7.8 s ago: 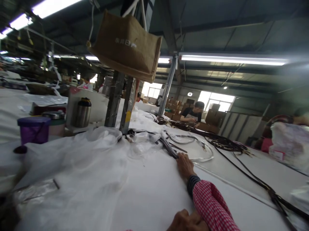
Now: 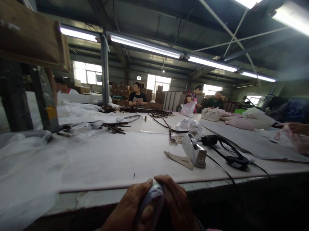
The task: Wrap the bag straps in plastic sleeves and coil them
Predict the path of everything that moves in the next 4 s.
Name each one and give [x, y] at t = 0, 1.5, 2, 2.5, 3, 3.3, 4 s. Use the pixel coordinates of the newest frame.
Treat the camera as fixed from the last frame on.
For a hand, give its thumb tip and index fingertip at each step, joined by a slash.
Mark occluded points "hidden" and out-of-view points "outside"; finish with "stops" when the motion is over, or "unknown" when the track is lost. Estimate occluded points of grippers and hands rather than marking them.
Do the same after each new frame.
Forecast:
gray bag strap in clear plastic sleeve: [154, 196] [140, 179] [138, 175] [145, 174] [147, 197] [143, 201] [138, 166]
left hand: [153, 184]/[150, 202] [135, 189]/[128, 202] [126, 174]/[136, 190] [151, 180]/[149, 185] [151, 210]/[148, 208] unknown
right hand: [163, 204]/[159, 184] [181, 181]/[183, 193] [178, 162]/[180, 171] outside [154, 193]/[158, 197] [153, 184]/[147, 189] [147, 176]/[142, 173]

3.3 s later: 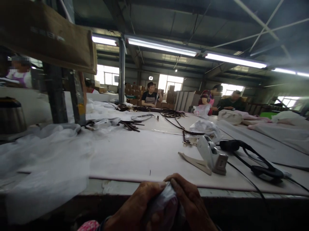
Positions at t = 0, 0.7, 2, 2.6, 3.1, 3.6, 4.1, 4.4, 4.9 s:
gray bag strap in clear plastic sleeve: [163, 198] [159, 163] [162, 171] [161, 203] [162, 197] [156, 181] [158, 165] [154, 150] [154, 168]
right hand: [173, 183]/[166, 187] [167, 174]/[160, 170] [191, 220]/[192, 224] [186, 205]/[187, 209] [174, 195]/[165, 177] [165, 187]/[158, 173] [164, 160]/[161, 160] [161, 149]/[158, 148] [157, 185]/[154, 167]

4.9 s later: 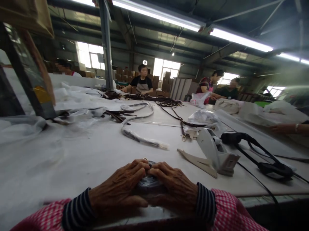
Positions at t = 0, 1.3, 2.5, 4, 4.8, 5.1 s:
gray bag strap in clear plastic sleeve: [149, 180] [148, 153] [148, 158] [146, 156] [142, 147] [134, 139]
small beige paper strip: hidden hidden [183, 153] [184, 155] [150, 149] [147, 165]
left hand: [147, 202]/[153, 175] [147, 164]/[148, 162] [143, 163]/[142, 165] [141, 161]/[140, 162] [139, 153]/[137, 155] [132, 143]/[130, 147]
right hand: [152, 205]/[148, 176] [148, 163]/[146, 162] [190, 157]/[190, 160] [189, 156]/[189, 161] [151, 151]/[155, 158] [150, 166]/[152, 169]

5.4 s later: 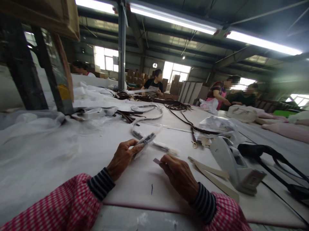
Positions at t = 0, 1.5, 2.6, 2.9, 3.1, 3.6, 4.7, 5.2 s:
gray bag strap in clear plastic sleeve: [145, 141] [146, 150] [149, 153] [149, 153] [149, 153] [149, 153] [145, 160] [144, 160]
small beige paper strip: [157, 162] hidden [152, 161] [153, 160] [153, 159] [150, 160] [147, 157] [147, 159]
left hand: [145, 144]/[142, 150] [147, 146]/[147, 151] [146, 163]/[147, 164] [147, 163]/[148, 164] [150, 165]/[148, 167] [149, 166]/[150, 166] [148, 158]/[150, 152] [149, 157]/[148, 155]
right hand: [162, 162]/[163, 169] [151, 154]/[153, 156] [152, 166]/[149, 168] [151, 163]/[150, 167] [152, 163]/[151, 166] [151, 165]/[152, 169] [151, 161]/[153, 166] [148, 161]/[152, 162]

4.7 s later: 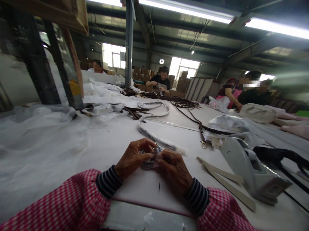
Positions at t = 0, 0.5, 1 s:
left hand: [156, 156]/[157, 150] [156, 155]/[156, 154] [158, 162]/[155, 153]

